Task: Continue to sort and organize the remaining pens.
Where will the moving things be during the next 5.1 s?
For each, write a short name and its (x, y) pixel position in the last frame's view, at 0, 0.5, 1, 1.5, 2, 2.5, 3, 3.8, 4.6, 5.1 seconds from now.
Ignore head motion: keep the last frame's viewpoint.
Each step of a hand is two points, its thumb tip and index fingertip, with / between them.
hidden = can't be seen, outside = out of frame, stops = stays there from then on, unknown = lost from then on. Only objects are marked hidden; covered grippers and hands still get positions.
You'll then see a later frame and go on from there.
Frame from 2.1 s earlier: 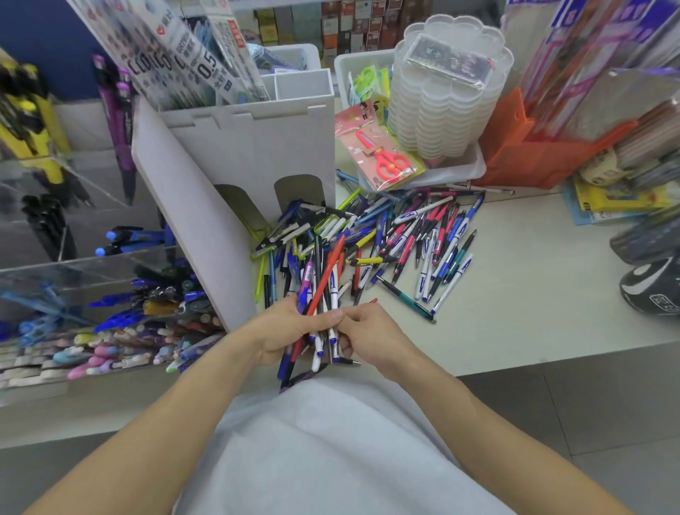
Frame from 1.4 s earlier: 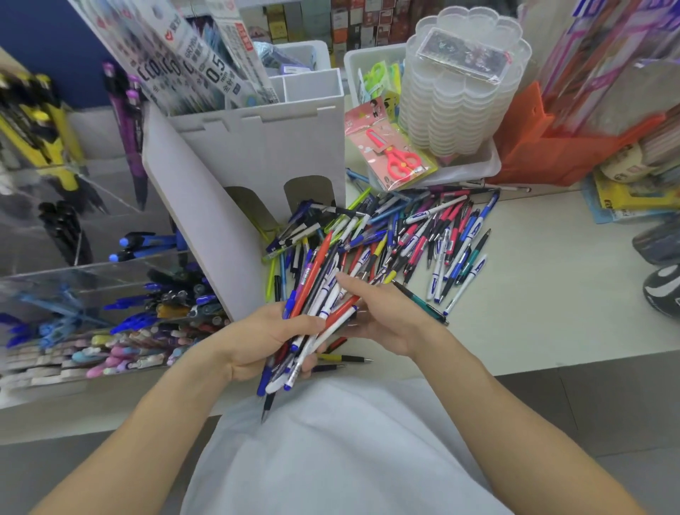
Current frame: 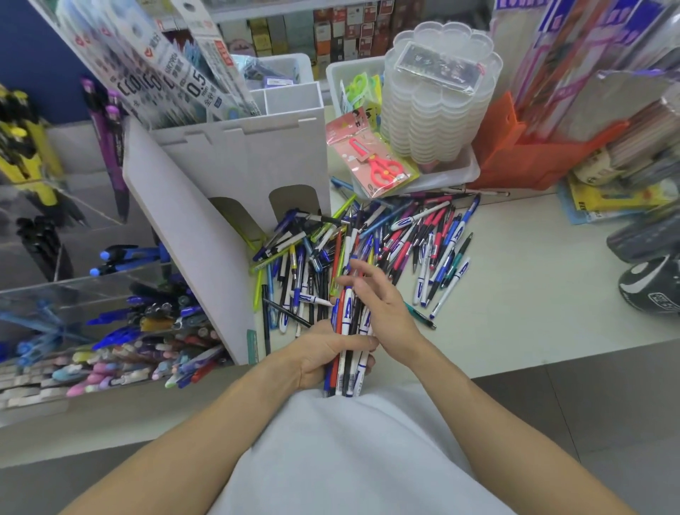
bunch of assorted pens (red, blue, black): (346, 334) (331, 330) (286, 327) (281, 363) (247, 387) (232, 392) (227, 392) (242, 389) (231, 391) (209, 385)
bunch of white pens with blue clips: hidden hidden hidden hidden hidden (257, 397) (254, 390) (295, 379) (281, 372) (324, 361)
left hand: (378, 352)/(377, 338) (364, 320)/(368, 314) (310, 303)/(322, 295) (324, 350)/(327, 330) (279, 364)/(296, 349) (255, 348)/(283, 336) (246, 335)/(280, 336) (266, 365)/(272, 346) (262, 382)/(275, 346) (242, 363)/(257, 338)
right hand: (358, 279)/(343, 273) (348, 298)/(354, 280) (381, 306)/(396, 304) (297, 319)/(294, 275) (274, 326)/(263, 309) (259, 332)/(236, 313) (252, 327)/(248, 315) (278, 294)/(247, 290) (248, 307)/(264, 317) (305, 292)/(315, 308)

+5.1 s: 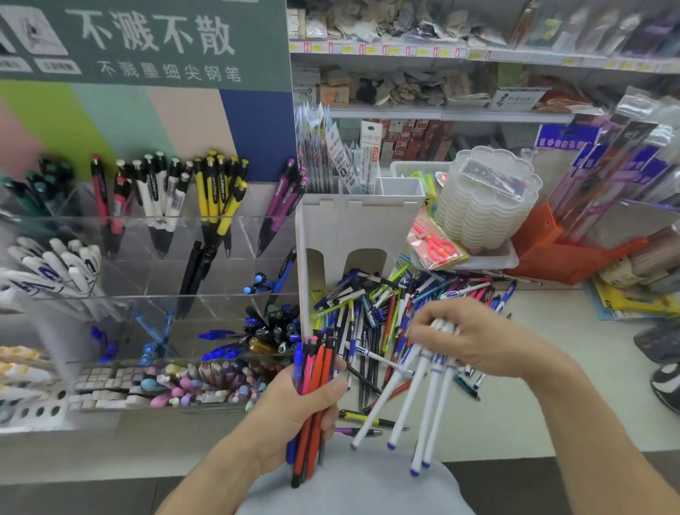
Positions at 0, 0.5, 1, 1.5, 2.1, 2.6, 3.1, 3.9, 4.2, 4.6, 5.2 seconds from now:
bunch of assorted pens (red, blue, black): (311, 406) (318, 414) (312, 418) (304, 417) (311, 412) (307, 407) (303, 385) (124, 414) (47, 415) (18, 369) (18, 346)
bunch of white pens with blue clips: (423, 395) (362, 425) (353, 425) (375, 392) (381, 377) (452, 359) (379, 382) (208, 268) (105, 225) (64, 250) (74, 261)
left hand: (352, 387)/(348, 371) (362, 402)/(354, 397) (355, 408)/(355, 390) (340, 411)/(344, 406) (336, 406)/(345, 381) (343, 386)/(329, 381) (341, 356)/(331, 353) (152, 370)/(147, 374) (81, 369)/(67, 374) (35, 330)/(35, 342) (41, 314)/(23, 321)
right hand: (407, 333)/(417, 347) (339, 371)/(357, 368) (332, 389)/(325, 387) (329, 362)/(333, 370) (341, 368)/(345, 354) (409, 327)/(408, 340) (347, 363)/(355, 387) (167, 261)/(168, 299) (68, 224)/(89, 257) (23, 248)/(77, 266) (47, 265)/(73, 262)

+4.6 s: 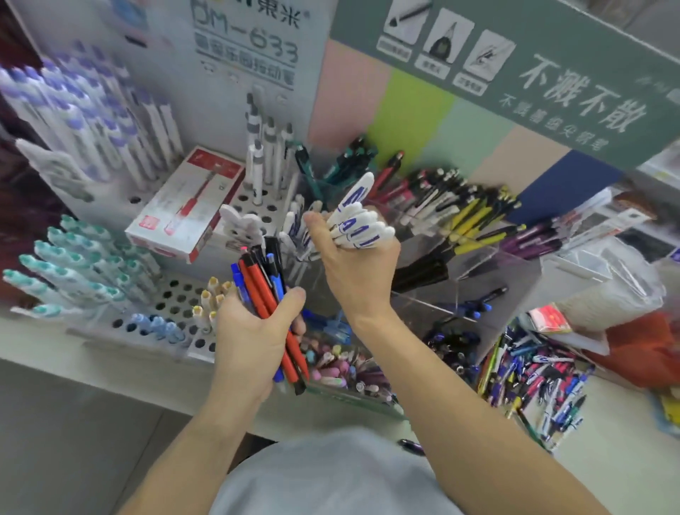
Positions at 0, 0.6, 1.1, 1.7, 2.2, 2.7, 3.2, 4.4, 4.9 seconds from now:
bunch of assorted pens (red, blue, black): (271, 315) (269, 293) (272, 286) (272, 285) (267, 331) (314, 381) (379, 418) (409, 435) (411, 434)
bunch of white pens with blue clips: (345, 225) (340, 235) (340, 237) (318, 231) (316, 237) (314, 242) stops
bunch of black pens: hidden hidden hidden hidden hidden hidden hidden (440, 399) (460, 384)
blue pen with black grip: hidden hidden hidden hidden hidden (333, 365) (413, 411) (439, 433) (437, 436)
translucent blue pen: hidden hidden hidden hidden hidden (293, 380) (360, 414) (391, 426) (388, 425)
left hand: (296, 286)/(284, 295) (296, 272)/(278, 272) (300, 264)/(280, 266) (306, 269)/(289, 267) (302, 298)/(292, 290) (340, 341)/(354, 347) (415, 391)/(422, 377) (447, 409)/(452, 407) (448, 421)/(446, 414)
right hand: (317, 211)/(333, 239) (309, 228)/(333, 234) (307, 229)/(361, 193) (322, 241)/(335, 202) (297, 230)/(296, 204) (381, 268)/(375, 247) (428, 359)/(427, 334) (447, 374)/(438, 367) (448, 382)/(446, 370)

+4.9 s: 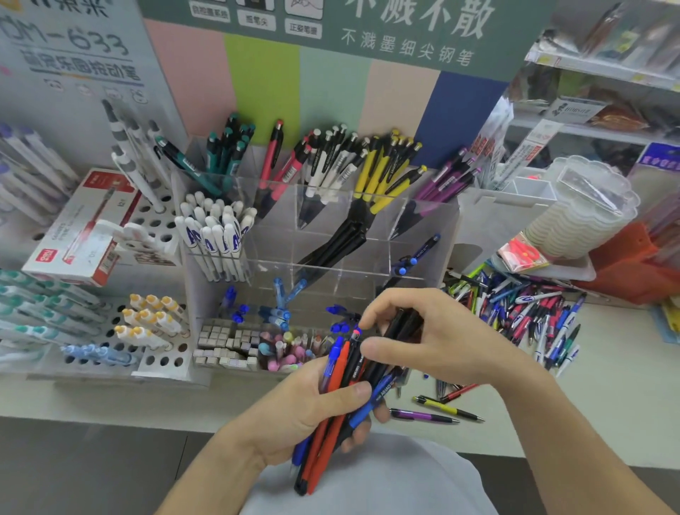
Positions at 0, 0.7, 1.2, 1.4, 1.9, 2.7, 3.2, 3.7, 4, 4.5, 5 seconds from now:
bunch of assorted pens (red, blue, black): (337, 406) (334, 406) (334, 390) (334, 384) (325, 382) (283, 347) (294, 345) (317, 364) (353, 359) (372, 371) (355, 348)
bunch of black pens: (388, 345) (386, 343) (386, 335) (385, 332) (389, 320) (341, 233) (329, 248) (338, 248) stops
blue pen with black grip: (370, 401) (370, 395) (371, 384) (367, 376) (365, 377) (305, 323) (313, 318) (340, 328) (397, 332) (415, 329) (485, 193)
pair of red pens: hidden hidden hidden hidden hidden (280, 349) (294, 348) (316, 367) (354, 359) (383, 374) (364, 347)
translucent blue pen: (318, 401) (323, 395) (322, 384) (318, 380) (309, 378) (265, 354) (279, 350) (299, 369) (336, 359) (355, 378) (343, 358)
left hand: (373, 385)/(383, 378) (376, 381)/(381, 366) (375, 368)/(378, 366) (375, 358)/(377, 358) (367, 362)/(367, 372) (307, 306)/(319, 324) (321, 316)/(334, 300) (352, 342)/(357, 346) (381, 313)/(393, 331) (396, 333)/(407, 333) (369, 304)/(388, 313)
right hand: (365, 346)/(366, 334) (356, 341)/(360, 338) (355, 323)/(357, 318) (363, 311)/(369, 314) (383, 289)/(393, 293) (348, 207)/(360, 198) (346, 247)/(352, 233) (336, 298)/(340, 270) (405, 290)/(395, 268) (420, 313)/(413, 271) (519, 182)/(526, 169)

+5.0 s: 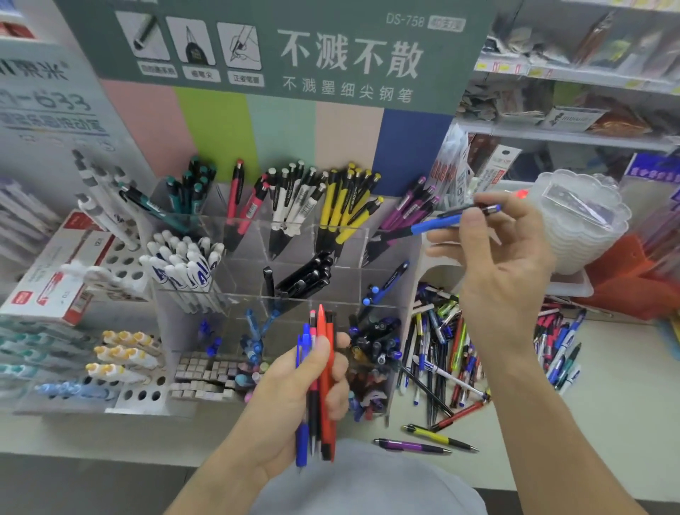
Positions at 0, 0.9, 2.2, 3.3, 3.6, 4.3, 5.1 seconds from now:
bunch of assorted pens (red, blue, black): (316, 384) (327, 393) (306, 371) (303, 387) (303, 371) (274, 303) hidden
blue pen with black grip: (436, 224) (385, 285) stops
pair of red pens: (325, 382) (340, 392) (328, 349) (364, 285) (349, 282) stops
purple pen with black grip: hidden hidden (318, 379) (317, 377) (320, 362) (459, 208) (393, 224)
pink pen with black grip: hidden (320, 381) (300, 371) (302, 373) (304, 353) (292, 273) (245, 224)
translucent blue pen: (303, 395) (311, 398) (296, 384) (292, 393) (288, 380) (262, 316) (224, 197)
left hand: (328, 338)/(353, 345) (340, 356)/(359, 351) (311, 333)/(328, 336) (318, 351)/(334, 333) (320, 335)/(339, 328) (294, 266)/(316, 291) (252, 193)/(239, 193)
right hand: (468, 212)/(474, 200) (405, 261)/(415, 256) (354, 388)/(367, 375) (373, 280)/(373, 260) (357, 291)/(358, 280) (509, 194)/(525, 183) (412, 211)/(415, 188)

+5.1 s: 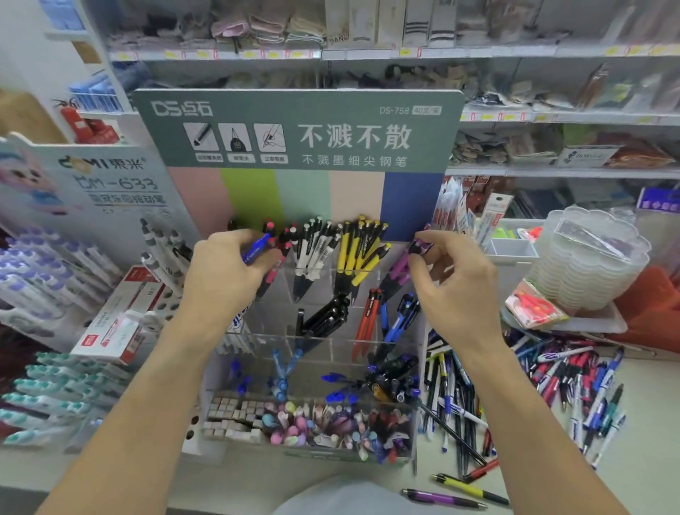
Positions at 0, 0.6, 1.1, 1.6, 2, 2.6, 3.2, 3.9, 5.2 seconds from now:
pink pen with black grip: (272, 271) (270, 256) stops
translucent blue pen: (255, 250) (210, 323) (232, 367) stops
yellow pen with black grip: (471, 490) (471, 490) (471, 490) (471, 490) (471, 490) (471, 490) (461, 462) (451, 498) outside
bunch of assorted pens (dark, white, blue): hidden hidden hidden hidden hidden (463, 429) (452, 438) (450, 444) (485, 471)
left hand: (277, 245)/(267, 245) (221, 329)/(216, 317) (245, 378)/(246, 355) (333, 401)/(342, 394) (464, 502)/(454, 482) (470, 423)/(414, 400) (443, 424)/(428, 415) (478, 420)/(466, 437) (531, 486)/(512, 480)
right hand: (416, 254)/(416, 233) (416, 258)/(428, 229) (395, 313)/(396, 297) (470, 449)/(478, 430) (460, 496)/(461, 471) (480, 466)/(528, 426) (487, 456)/(494, 466) (470, 435)/(468, 436) (486, 380)/(462, 392)

